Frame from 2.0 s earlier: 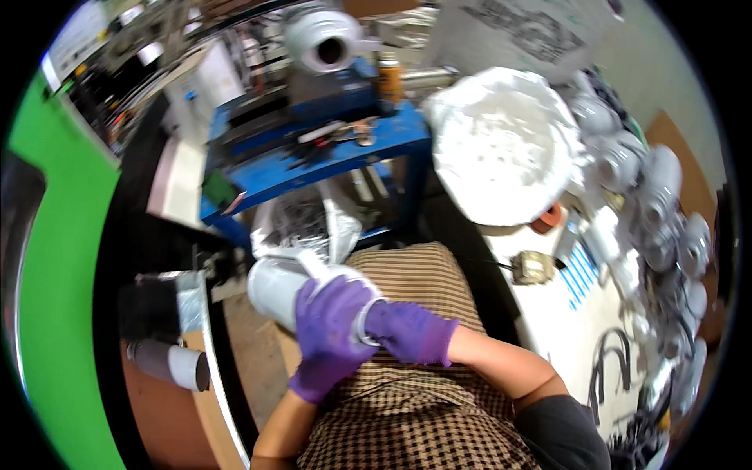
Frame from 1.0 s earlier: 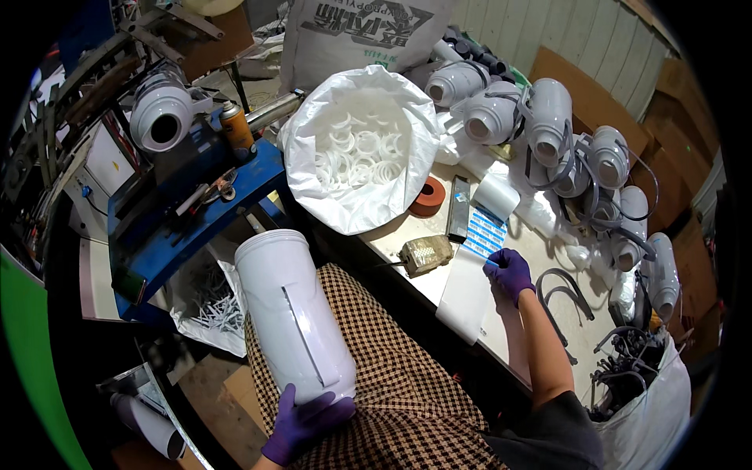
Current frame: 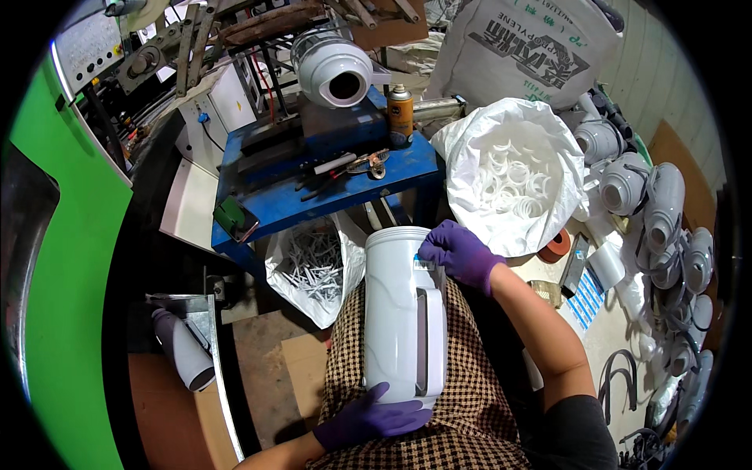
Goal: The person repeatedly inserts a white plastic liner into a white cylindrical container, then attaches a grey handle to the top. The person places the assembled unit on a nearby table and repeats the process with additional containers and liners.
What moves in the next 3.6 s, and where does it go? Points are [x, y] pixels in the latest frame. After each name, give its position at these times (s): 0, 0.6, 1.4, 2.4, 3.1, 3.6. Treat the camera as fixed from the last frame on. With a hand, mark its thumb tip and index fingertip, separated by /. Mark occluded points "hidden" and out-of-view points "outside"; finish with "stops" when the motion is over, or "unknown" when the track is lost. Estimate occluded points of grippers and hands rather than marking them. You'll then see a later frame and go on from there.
white cylindrical container: [403, 317] [329, 307] [350, 83] [261, 80] stops
white cylindrical container: [333, 68] [333, 68] [523, 317] [451, 320] [410, 334] [403, 363]
curved grey handle: [620, 362] [620, 362] [620, 362] [620, 362] [673, 333] [407, 158]
left hand: [403, 414]/[420, 414] [274, 384]/[284, 357] [363, 139]/[369, 89] [463, 213]/[456, 190] [386, 224]/[389, 223] [371, 264]/[381, 260]
right hand: [422, 253]/[427, 253] [355, 152]/[358, 110] [552, 365]/[577, 346] [531, 261]/[542, 242] [661, 347]/[666, 335] [446, 228]/[431, 220]

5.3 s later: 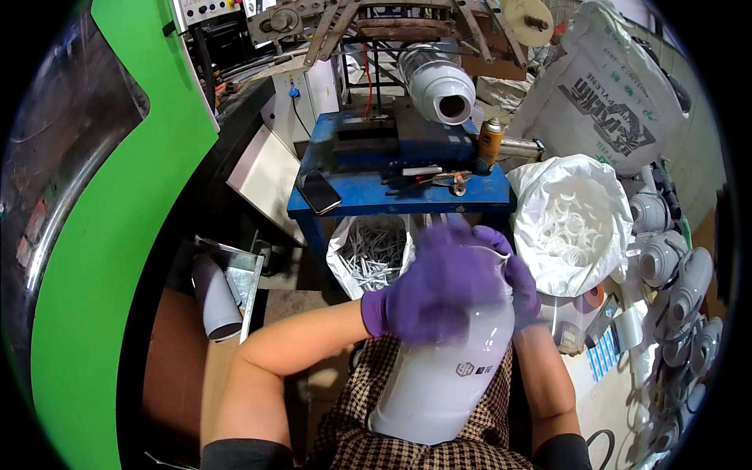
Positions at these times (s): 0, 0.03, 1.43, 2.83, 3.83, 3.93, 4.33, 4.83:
white cylindrical container: [437, 86] [437, 86] [437, 86] [435, 335] [461, 352] [455, 351] [468, 351] [476, 352]
curved grey handle: [600, 441] [600, 441] [600, 441] [597, 443] [489, 176] [462, 218] [506, 177] [489, 173]
left hand: [463, 318]/[489, 291] [465, 278]/[485, 249] [411, 320]/[414, 308] [443, 229]/[444, 226] [457, 260]/[468, 254] [454, 268]/[459, 261] [468, 269]/[485, 253] [464, 266]/[474, 262]
right hand: [525, 251]/[479, 231] [525, 256]/[481, 231] [649, 435]/[658, 428] [581, 454]/[585, 464] [533, 244]/[513, 235] [528, 278]/[518, 254] [548, 256]/[524, 247] [522, 282]/[518, 284]

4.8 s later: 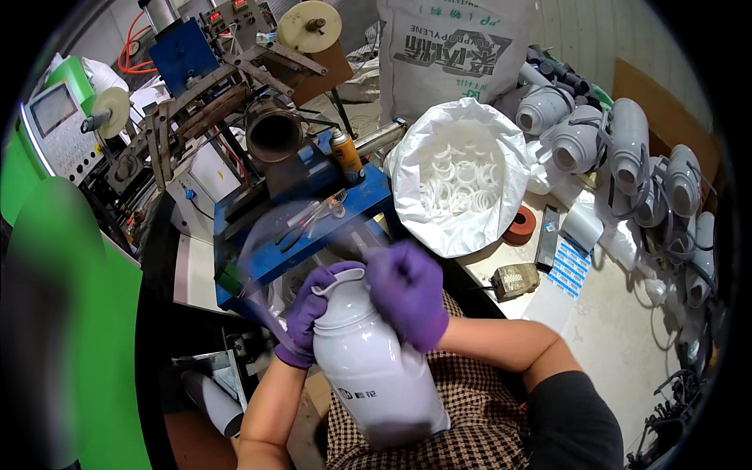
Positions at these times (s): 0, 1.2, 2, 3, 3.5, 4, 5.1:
white cylindrical container: [376, 361] [401, 356] [398, 354] hidden hidden hidden [540, 95]
white cylindrical container: [215, 402] [215, 402] [215, 402] [215, 402] [217, 395] [228, 405] [294, 386]
curved grey handle: [294, 211] [334, 201] [356, 197] hidden hidden hidden hidden
left hand: [320, 297]/[337, 285] [274, 281]/[300, 302] [313, 276]/[319, 257] [278, 392]/[280, 386] [216, 427]/[223, 425] [247, 450]/[231, 441] [347, 396]/[311, 363]
right hand: [375, 283]/[376, 285] [422, 224]/[379, 264] [382, 263]/[371, 265] [515, 145]/[507, 129] [432, 280]/[423, 276] [378, 334]/[367, 332] [359, 421]/[338, 343]

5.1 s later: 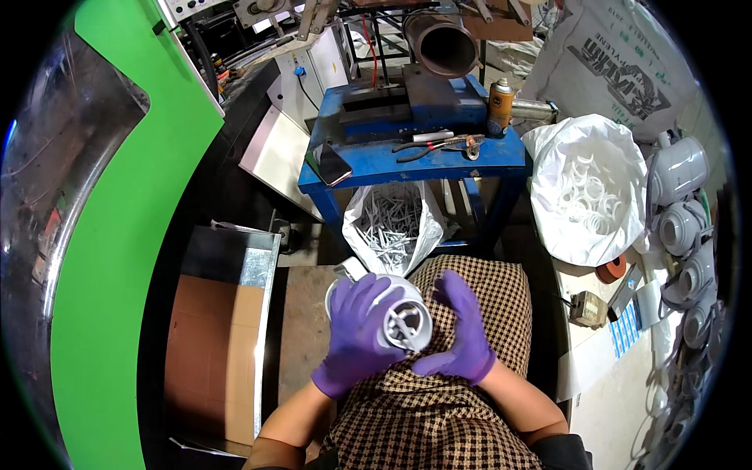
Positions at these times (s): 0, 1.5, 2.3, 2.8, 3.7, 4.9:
white cylindrical container: [378, 310] [419, 218] [407, 261] [383, 267] [496, 295] [475, 290]
small blue and white sticker: hidden hidden hidden hidden [618, 329] [500, 241]
left hand: [411, 341]/[397, 291] [392, 263]/[370, 220] [431, 309]/[426, 264] [431, 315]/[445, 271] [427, 392]/[449, 396] [423, 384]/[453, 391]
right hand: [417, 374]/[444, 284] [574, 216]/[582, 217] [455, 321]/[445, 305] [440, 312]/[433, 301] [612, 331]/[619, 324] [507, 234]/[508, 245]

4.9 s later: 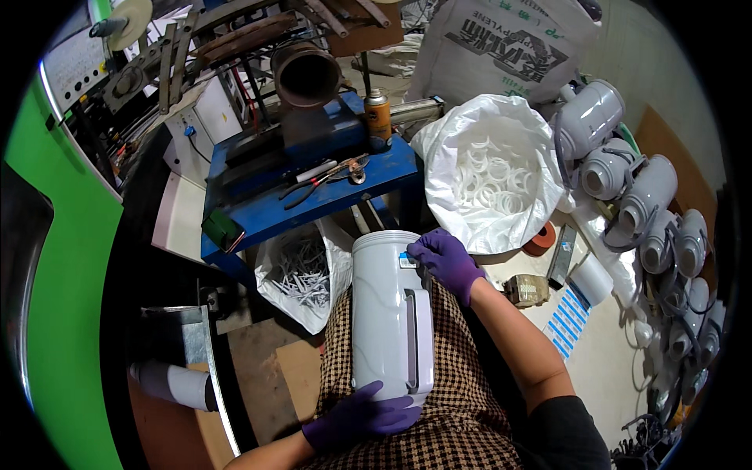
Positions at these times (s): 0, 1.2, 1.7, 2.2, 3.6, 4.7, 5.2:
white cylindrical container: [391, 320] [265, 220] [315, 68] [325, 77] [325, 77] [288, 190] [368, 373]
curved grey handle: hidden hidden hidden hidden [429, 275] [438, 263] [510, 114]
left hand: [381, 414]/[412, 414] [254, 317]/[220, 283] [311, 105]/[325, 82] [384, 315]/[397, 299] [385, 326]/[387, 316] [288, 315]/[274, 308] [323, 248]/[340, 224]
right hand: [412, 250]/[418, 260] [501, 265]/[507, 245] [485, 278]/[499, 246] [627, 353]/[643, 343] [426, 348]/[413, 331] [432, 348]/[427, 331] [530, 242]/[530, 219]

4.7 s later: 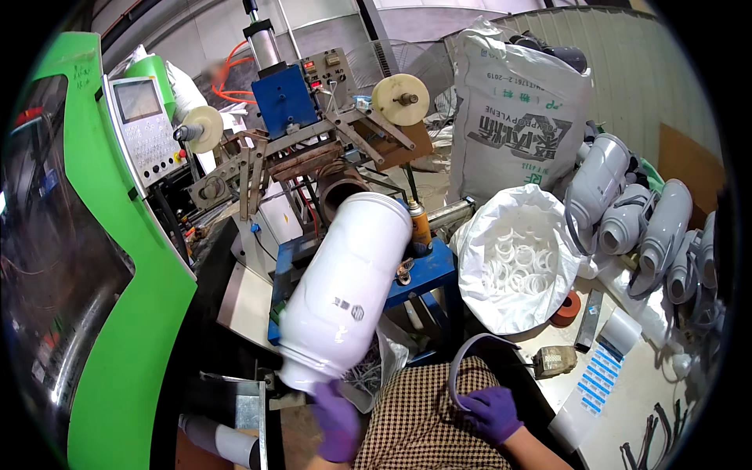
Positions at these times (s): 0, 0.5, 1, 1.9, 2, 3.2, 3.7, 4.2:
white cylindrical container: [344, 291] [390, 422] [395, 416] [415, 420] [415, 420] [644, 153] [644, 176] hidden
curved grey handle: [469, 344] [502, 215] [341, 334] [430, 275] [428, 274] [659, 238] hidden hidden
left hand: [340, 388]/[329, 383] [370, 334]/[384, 317] [388, 337]/[410, 319] [401, 333]/[421, 337] [397, 327]/[417, 334] [391, 415]/[394, 411] [370, 424]/[367, 418] [249, 464]/[257, 461]
right hand: [465, 417]/[459, 401] [529, 315]/[529, 296] [414, 365]/[413, 360] [493, 302]/[460, 315] [494, 301]/[460, 315] [640, 220]/[626, 209] [628, 193]/[630, 195] unknown

